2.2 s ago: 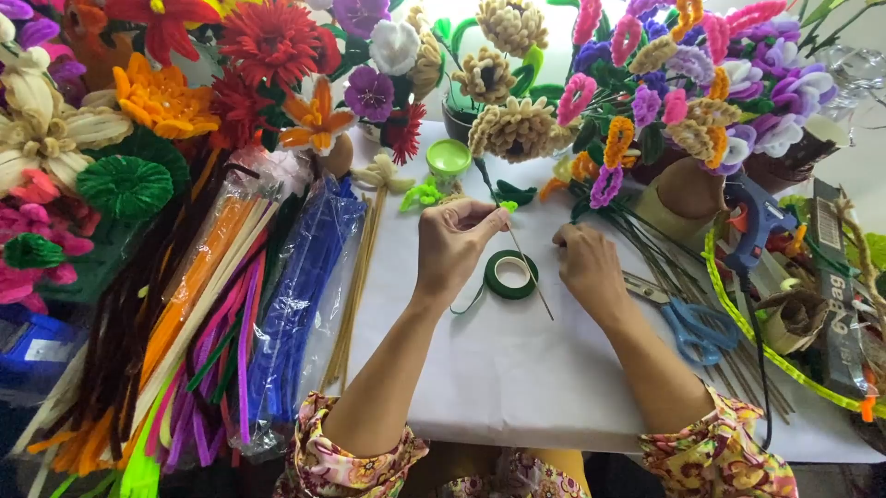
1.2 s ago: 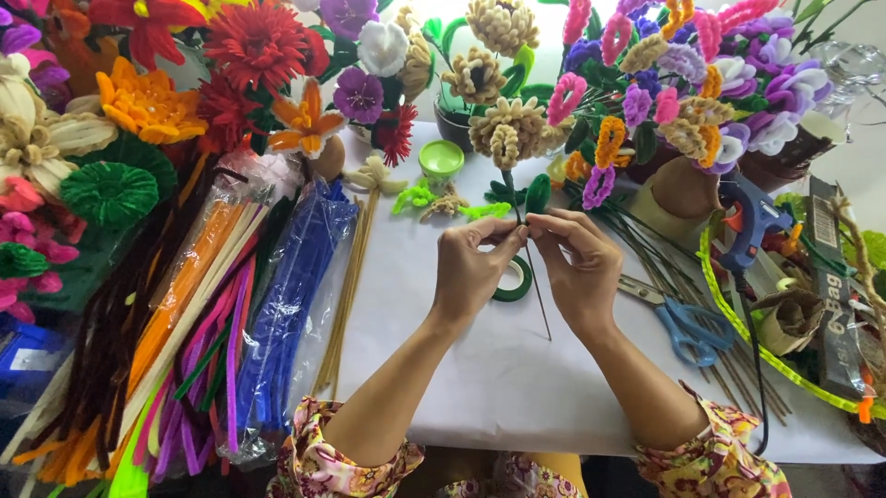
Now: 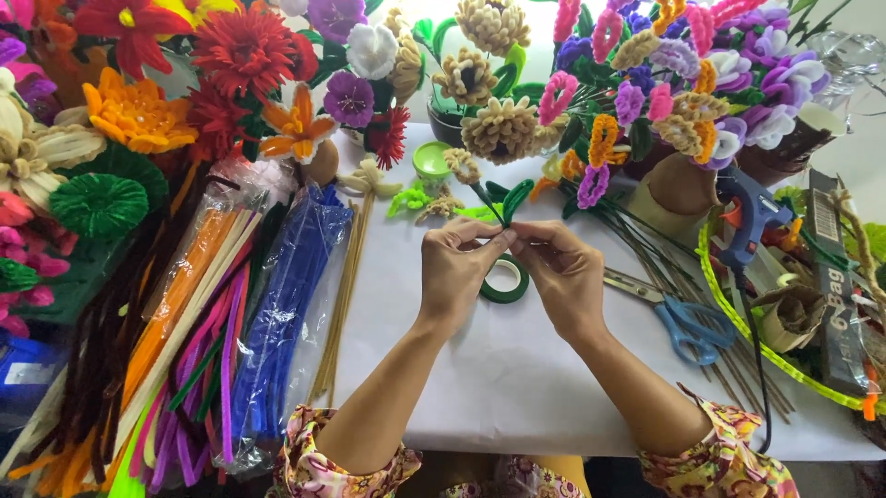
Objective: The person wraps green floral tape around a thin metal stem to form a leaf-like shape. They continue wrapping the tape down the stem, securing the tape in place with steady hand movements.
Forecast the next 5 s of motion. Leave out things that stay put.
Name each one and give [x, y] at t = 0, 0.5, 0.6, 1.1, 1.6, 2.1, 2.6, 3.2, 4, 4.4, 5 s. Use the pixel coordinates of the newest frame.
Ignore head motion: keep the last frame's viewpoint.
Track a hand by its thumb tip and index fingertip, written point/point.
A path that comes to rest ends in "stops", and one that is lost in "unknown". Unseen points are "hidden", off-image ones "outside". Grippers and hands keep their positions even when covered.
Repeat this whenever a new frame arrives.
thin stem with beige pipe-cleaner flower: [501, 224] [510, 220] [511, 220] [502, 223] [501, 224] [474, 204] [477, 204] [480, 205] [505, 253] [499, 251] [500, 262]
dark green pipe-cleaner leaf: [516, 198] [527, 195] [527, 194] [509, 203] [502, 202] [481, 187] [481, 184] [485, 179] [517, 215] stops
roll of green floral tape: [503, 278] [503, 278] [503, 278] [503, 278] [503, 278] [504, 278] [505, 278] [509, 282] [522, 288] stops
left hand: [516, 234]/[509, 224] [502, 234]/[516, 225] [506, 235]/[518, 228] [517, 243]/[514, 229] [518, 240]/[512, 227] [496, 217]/[497, 210] [492, 212]/[494, 214] [479, 210]/[488, 205] [505, 249]/[494, 241] [503, 249]/[498, 246] [508, 258]/[505, 255]
right hand: [506, 246]/[508, 227] [523, 243]/[525, 227] [521, 244]/[524, 228] [514, 248]/[517, 236] [516, 247]/[521, 236] [495, 270]/[521, 245] [508, 253]/[517, 232] [505, 254]/[504, 234] [508, 262]/[500, 243] [508, 249]/[504, 245] [508, 255]/[507, 253]

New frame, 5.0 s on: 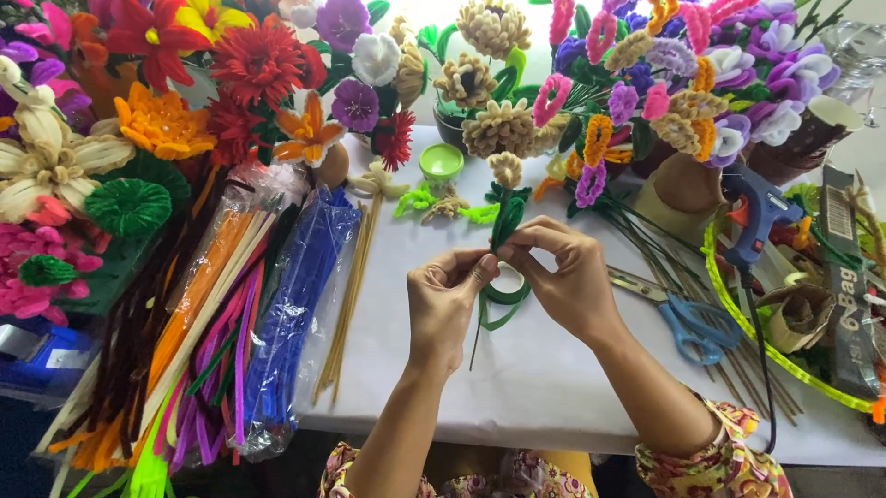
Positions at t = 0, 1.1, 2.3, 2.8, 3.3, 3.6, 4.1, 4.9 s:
thin stem with beige pipe-cleaner flower: [491, 257] [507, 284] [505, 281] [504, 261] [500, 264] [507, 275] stops
dark green pipe-cleaner leaf: [508, 219] [527, 245] [513, 241] [503, 225] [497, 230] [503, 230] [527, 229] [534, 235]
left hand: [499, 253]/[498, 251] [513, 280]/[514, 287] [510, 271]/[518, 281] [498, 263]/[502, 271] [490, 262]/[499, 275] [504, 266]/[511, 278] [507, 265]/[511, 265] [511, 265]/[518, 282]
right hand: [498, 251]/[496, 248] [502, 279]/[498, 279] [502, 266]/[499, 275] [508, 254]/[508, 261] [510, 262]/[502, 254] [515, 260]/[509, 259] [513, 256]/[513, 262] [518, 261]/[518, 263]

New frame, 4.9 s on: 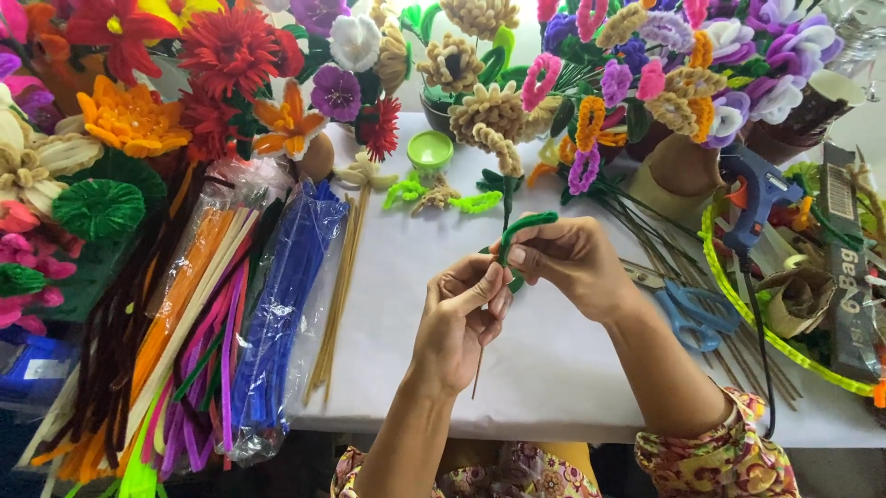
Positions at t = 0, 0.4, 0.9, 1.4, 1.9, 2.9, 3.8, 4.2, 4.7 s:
thin stem with beige pipe-cleaner flower: [500, 266] [500, 251] [498, 253] [503, 272] [501, 251] [502, 242] [490, 250] stops
dark green pipe-cleaner leaf: [523, 227] [508, 218] [493, 220] [497, 224] [508, 210] [527, 207] [478, 230] [463, 237] [473, 211]
left hand: [500, 259]/[508, 277] [501, 256]/[505, 262] [497, 258]/[507, 266] [504, 263]/[514, 282] [497, 259]/[508, 265] [495, 259]/[501, 251] [504, 245]/[493, 238] [491, 253]/[485, 250] [488, 238]/[496, 241]
right hand: [508, 254]/[508, 256] [505, 244]/[509, 255] [504, 247]/[499, 252] [504, 254]/[510, 268] [503, 245]/[507, 253] [503, 240]/[507, 242] [489, 257]/[484, 255] [484, 264]/[481, 272] [485, 254]/[484, 260]

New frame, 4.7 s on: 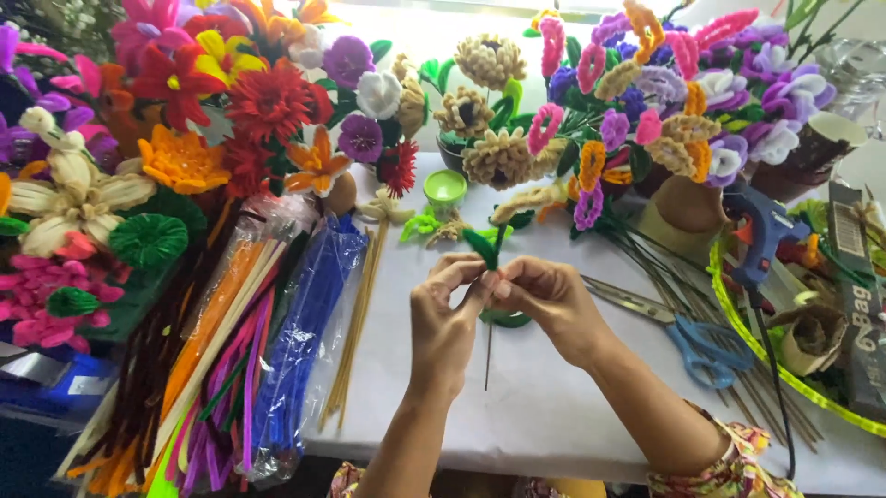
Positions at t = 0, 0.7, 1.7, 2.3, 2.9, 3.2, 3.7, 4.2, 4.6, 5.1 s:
thin stem with beige pipe-cleaner flower: [493, 284] [511, 256] [495, 285] [492, 280] [490, 278] [492, 279] [498, 273] [498, 280] [506, 266] [507, 257]
dark green pipe-cleaner leaf: [480, 246] [509, 219] [502, 227] [499, 227] [514, 231] [515, 233] [490, 234] [489, 226] [502, 218] [513, 222]
left hand: [494, 271]/[501, 274] [518, 243]/[509, 241] [496, 247]/[494, 249] [491, 250]/[485, 255] [499, 245]/[500, 251] [506, 246]/[509, 256] [508, 255]/[498, 253] [505, 251]/[504, 252] [513, 260]/[505, 248] [513, 264]/[504, 252]
right hand: [492, 286]/[492, 292] [505, 257]/[509, 260] [497, 272]/[498, 278] [487, 266]/[489, 266] [500, 267]/[498, 281] [500, 266]/[499, 282] [489, 264]/[491, 268] [501, 271]/[498, 283] [505, 260]/[504, 266] [503, 258]/[508, 246]

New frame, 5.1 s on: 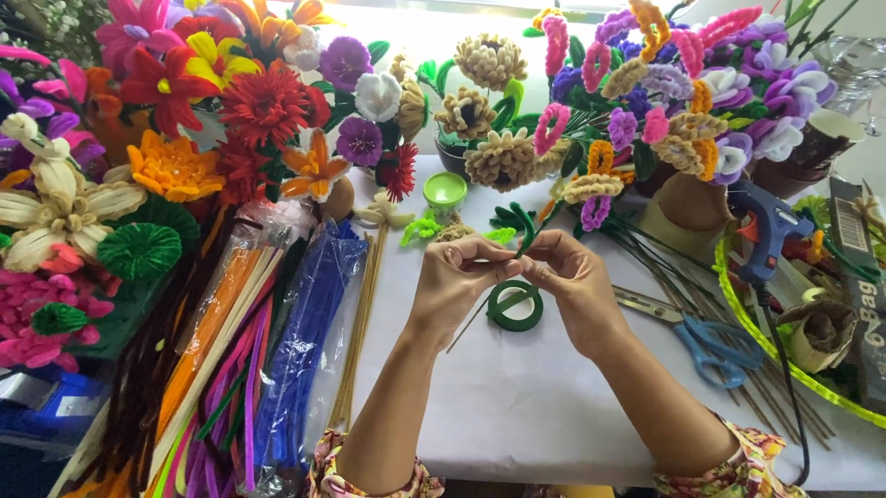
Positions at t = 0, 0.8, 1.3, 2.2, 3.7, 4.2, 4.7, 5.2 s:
thin stem with beige pipe-cleaner flower: [518, 260] [496, 237] [500, 229] [507, 213] [477, 244] [491, 249] [493, 252] [485, 260]
dark green pipe-cleaner leaf: [523, 224] [509, 215] [524, 208] [540, 219] [494, 195] [489, 193] [481, 206] [479, 213]
left hand: [525, 267]/[515, 255] [490, 249]/[486, 247] [498, 229]/[503, 236] [499, 239]/[500, 229] [489, 238]/[483, 225] [490, 235]/[487, 227] [492, 237]/[491, 233] [488, 240]/[487, 246]
right hand: [514, 262]/[518, 249] [482, 262]/[478, 242] [489, 239]/[487, 235] [497, 224]/[500, 220] [472, 245]/[481, 217] [494, 239]/[491, 235] [486, 250]/[489, 242] [481, 254]/[480, 250]

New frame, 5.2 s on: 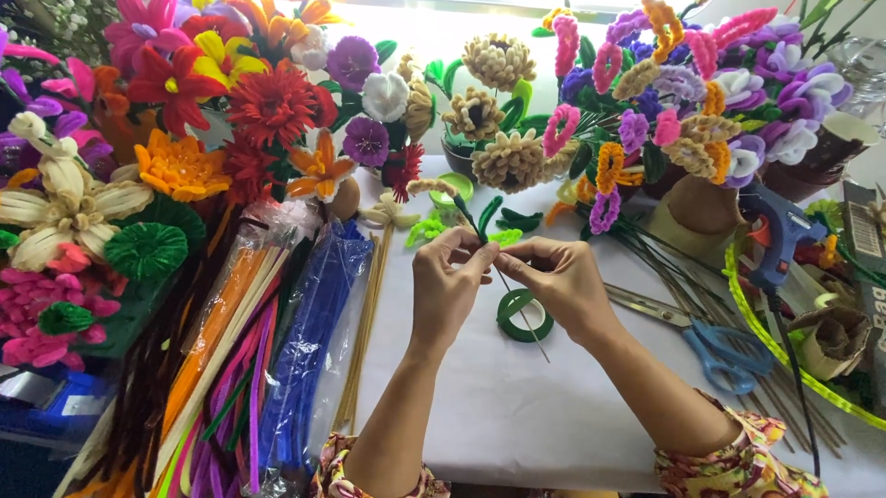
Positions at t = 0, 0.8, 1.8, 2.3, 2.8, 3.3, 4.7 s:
thin stem with beige pipe-cleaner flower: [493, 263] [510, 271] [488, 248] [502, 236] [508, 237] [503, 238] [526, 236]
dark green pipe-cleaner leaf: [487, 216] [507, 223] [466, 201] [475, 190] [482, 197] [480, 195] [515, 194]
left hand: [496, 243]/[495, 249] [523, 251]/[514, 252] [486, 225]/[482, 226] [505, 242]/[502, 236] [511, 243]/[508, 242] [506, 237]/[507, 247] [529, 253]/[520, 251]
right hand: [489, 257]/[488, 253] [511, 268]/[503, 279] [510, 259]/[496, 277] [523, 250]/[511, 269] [521, 248]/[510, 263] [512, 258]/[505, 272] [510, 231]/[516, 231]

